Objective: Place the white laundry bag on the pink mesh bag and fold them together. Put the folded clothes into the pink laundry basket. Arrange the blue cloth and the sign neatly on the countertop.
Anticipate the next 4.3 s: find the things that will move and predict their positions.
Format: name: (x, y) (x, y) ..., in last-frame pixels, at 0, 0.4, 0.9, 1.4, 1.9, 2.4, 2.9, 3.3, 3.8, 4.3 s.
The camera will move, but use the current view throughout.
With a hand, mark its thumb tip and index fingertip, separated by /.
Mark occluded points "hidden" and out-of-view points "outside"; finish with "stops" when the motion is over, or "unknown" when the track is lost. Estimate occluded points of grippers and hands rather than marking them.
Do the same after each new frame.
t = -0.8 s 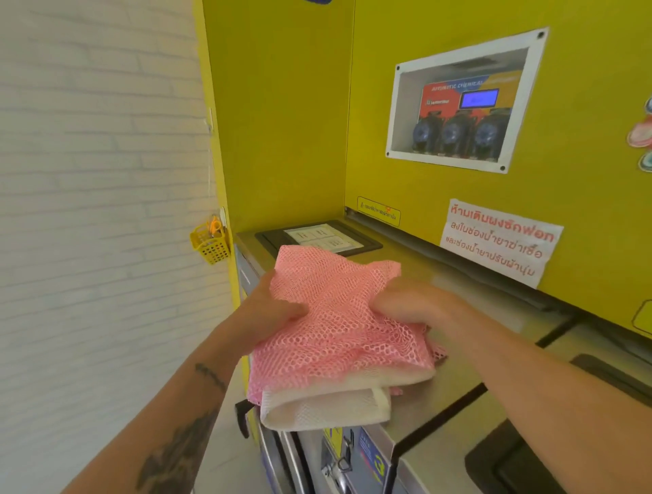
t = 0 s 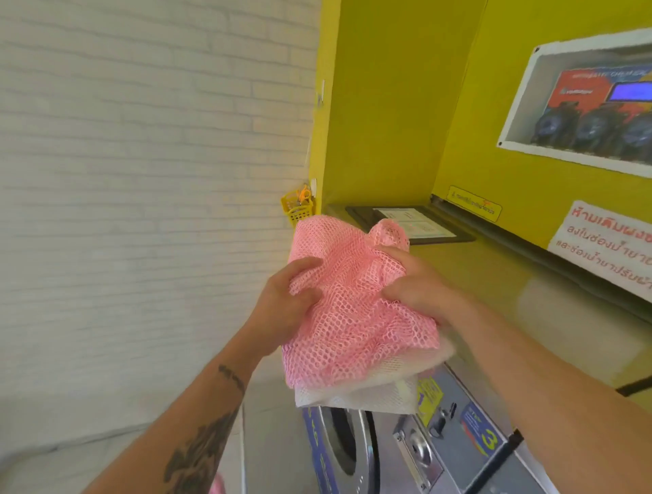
folded pink and white mesh laundry bags: (354, 314) (183, 437) outside outside outside outside hidden hidden hidden hidden
left hand: (318, 293)/(325, 264) (133, 424)/(132, 381) outside outside outside (172, 477)/(192, 474) (349, 489)/outside outside unknown
right hand: (380, 297)/(369, 247) (221, 408)/(229, 345) outside outside outside outside/(229, 475) outside outside unknown

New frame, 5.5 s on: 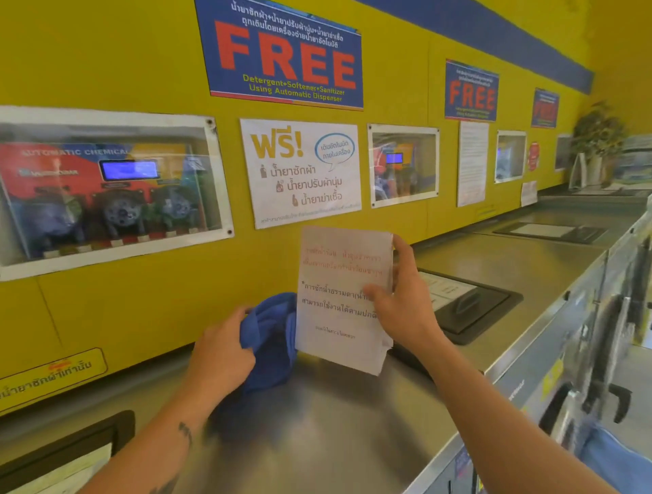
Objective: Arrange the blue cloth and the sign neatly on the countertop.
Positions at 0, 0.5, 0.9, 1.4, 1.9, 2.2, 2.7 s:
blue cloth bag: (269, 341) (95, 341) outside hidden hidden hidden hidden
white tent sign with Thai text: (344, 299) (218, 306) outside outside outside outside outside
left hand: (239, 343)/(253, 307) (45, 360)/(87, 300) outside unknown
right hand: (366, 285)/(387, 232) (247, 277)/(242, 236) outside outside outside outside outside

